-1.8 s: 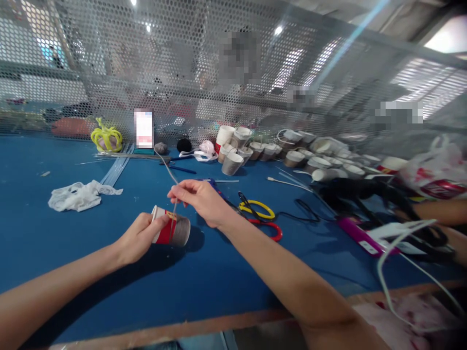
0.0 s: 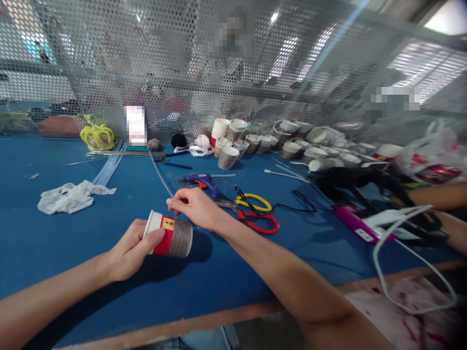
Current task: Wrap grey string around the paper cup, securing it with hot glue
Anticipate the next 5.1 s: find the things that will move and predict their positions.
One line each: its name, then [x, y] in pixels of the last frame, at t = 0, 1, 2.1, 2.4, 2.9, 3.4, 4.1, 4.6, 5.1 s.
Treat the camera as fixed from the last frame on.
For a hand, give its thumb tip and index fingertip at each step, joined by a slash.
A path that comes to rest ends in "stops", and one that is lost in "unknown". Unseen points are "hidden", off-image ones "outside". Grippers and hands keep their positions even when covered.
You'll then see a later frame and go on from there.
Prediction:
red and white paper cup partly wrapped in string: [169, 235] [169, 236] [169, 235] [164, 224] [163, 224] [164, 228] [164, 223] [160, 222] [157, 217]
blue hot glue gun: [203, 183] [203, 183] [203, 183] [203, 183] [203, 183] [203, 183] [203, 180] [210, 169] [201, 205]
grey string: [169, 192] [165, 196] [163, 192] [158, 189] [159, 190] [152, 192] [155, 190] [153, 187] [152, 184]
left hand: [161, 228]/[152, 253] [160, 228]/[153, 255] [162, 236]/[158, 258] [160, 228]/[168, 244] [167, 210]/[167, 222] [170, 218]/[165, 230] [164, 213]/[165, 227] [163, 209]/[162, 225] [156, 204]/[160, 215]
right hand: [168, 202]/[172, 211] [165, 210]/[173, 219] [166, 199]/[168, 212] [176, 226]/[168, 212] [173, 247]/[168, 208] [180, 215]/[159, 216] [209, 188]/[208, 186] [208, 185]/[208, 185] [196, 220]/[195, 221]

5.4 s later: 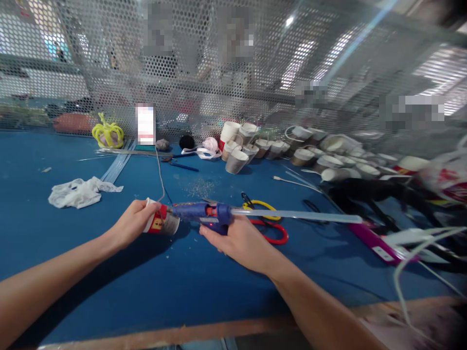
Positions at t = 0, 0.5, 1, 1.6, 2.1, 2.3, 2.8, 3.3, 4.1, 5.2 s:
blue hot glue gun: [209, 213] [205, 220] [202, 226] [200, 229] [199, 230] [199, 231] [200, 231] [203, 225] [210, 212] [211, 211]
left hand: [163, 204]/[165, 217] [163, 205]/[168, 217] [164, 205]/[168, 216] [163, 204]/[167, 216] [163, 203]/[167, 216] [164, 203]/[166, 216] [163, 203]/[167, 216] [164, 205]/[167, 218] [165, 209]/[166, 225] [164, 212]/[165, 227]
right hand: [204, 227]/[210, 239] [204, 232]/[208, 236] [206, 235]/[210, 239] [205, 238]/[206, 239] [205, 238]/[205, 242] [206, 239]/[205, 242] [206, 238]/[205, 242] [206, 236]/[209, 239] [209, 226]/[214, 237] [208, 226]/[216, 236]

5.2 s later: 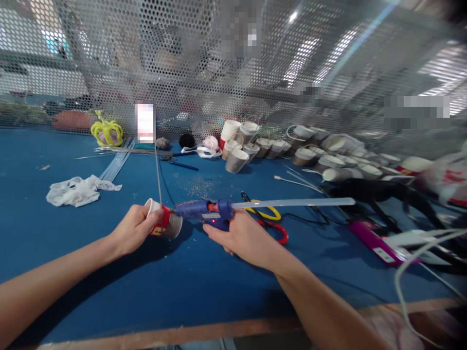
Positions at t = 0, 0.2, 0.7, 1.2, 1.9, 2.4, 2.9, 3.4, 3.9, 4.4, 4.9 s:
blue hot glue gun: [210, 211] [208, 210] [207, 218] [203, 226] [204, 220] [205, 218] [200, 228] [204, 209] [207, 201] [206, 177] [208, 183]
left hand: [162, 212]/[163, 226] [162, 211]/[162, 227] [165, 207]/[169, 221] [166, 205]/[171, 218] [164, 205]/[169, 219] [164, 206]/[168, 219] [161, 204]/[165, 218] [162, 208]/[161, 225] [162, 210]/[161, 227] [164, 215]/[164, 233] [166, 223]/[160, 242]
right hand: [206, 226]/[214, 236] [207, 225]/[215, 235] [209, 231]/[208, 234] [207, 237]/[209, 239] [207, 234]/[205, 232] [205, 230]/[206, 231] [207, 237]/[208, 241] [203, 223]/[215, 235] [202, 214]/[205, 220] [205, 178]/[210, 188] [174, 190]/[173, 202]

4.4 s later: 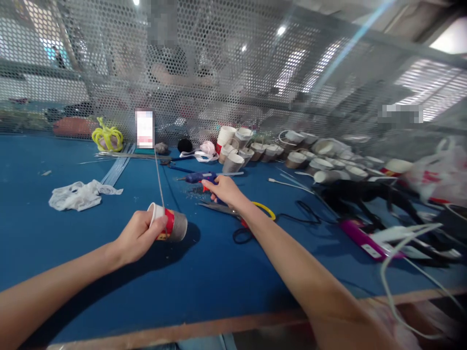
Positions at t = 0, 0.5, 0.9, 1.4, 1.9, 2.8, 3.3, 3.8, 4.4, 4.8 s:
red and white paper cup partly wrapped in string: [169, 224] [170, 228] [172, 231] [174, 234] [169, 227] [169, 229] [173, 232] stops
grey string: [161, 189] [162, 191] [178, 187] [171, 193] [177, 190] [179, 190] [175, 194] [172, 194] stops
left hand: [165, 217]/[165, 235] [167, 224]/[162, 243] [169, 222]/[157, 241] [170, 224]/[160, 244] [167, 210]/[163, 229] [169, 211]/[166, 227] [169, 220]/[160, 239] [165, 227]/[152, 249] [164, 232]/[154, 253] [166, 222]/[156, 245]
right hand: [203, 181]/[208, 191] [174, 193]/[173, 205] [171, 197]/[171, 206] [168, 215]/[169, 215] [176, 202]/[181, 203] [180, 198]/[187, 203] [177, 202]/[183, 206] [174, 208]/[178, 211] [172, 209]/[177, 214] [175, 209]/[179, 218]

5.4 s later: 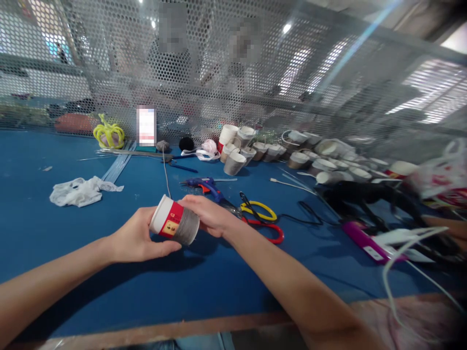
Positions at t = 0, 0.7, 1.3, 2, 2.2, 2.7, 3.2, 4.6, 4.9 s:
red and white paper cup partly wrapped in string: [175, 221] [175, 223] [170, 227] [171, 225] [168, 222] [166, 218] [167, 215] [165, 210] [165, 210]
blue hot glue gun: [206, 186] [206, 186] [206, 186] [206, 186] [206, 186] [206, 186] [206, 186] [205, 193] [206, 203]
left hand: [178, 244]/[176, 231] [178, 246]/[180, 237] [175, 210]/[178, 221] [173, 216]/[166, 230] [170, 211]/[164, 227] [170, 206]/[164, 223] [173, 202]/[166, 215] [164, 200]/[161, 214] [165, 199]/[163, 213]
right hand: [177, 202]/[182, 208] [178, 200]/[183, 208] [177, 204]/[180, 210] [176, 199]/[173, 209] [176, 200]/[169, 208] [175, 201]/[164, 205] [192, 184]/[187, 189] [204, 206]/[203, 211] [201, 215]/[204, 216]

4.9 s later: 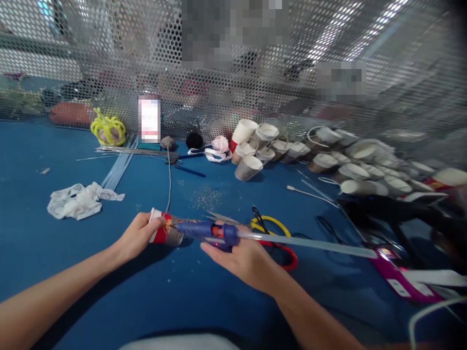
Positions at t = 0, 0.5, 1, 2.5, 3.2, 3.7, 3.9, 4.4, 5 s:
blue hot glue gun: [213, 232] [208, 241] [208, 243] [211, 241] [214, 233] [214, 232] [214, 236] [212, 241] [210, 246]
left hand: [166, 218]/[164, 232] [167, 219]/[166, 235] [167, 218]/[165, 235] [168, 222]/[165, 238] [168, 225]/[155, 240] [168, 227]/[157, 243] [168, 225]/[163, 243] [169, 223]/[164, 240] [169, 222]/[163, 239]
right hand: [207, 246]/[210, 245] [206, 252]/[212, 251] [207, 250]/[216, 256] [209, 250]/[218, 254] [211, 244]/[216, 245] [212, 244]/[212, 242] [212, 247]/[214, 246] [211, 250]/[219, 256] [210, 254]/[221, 261]

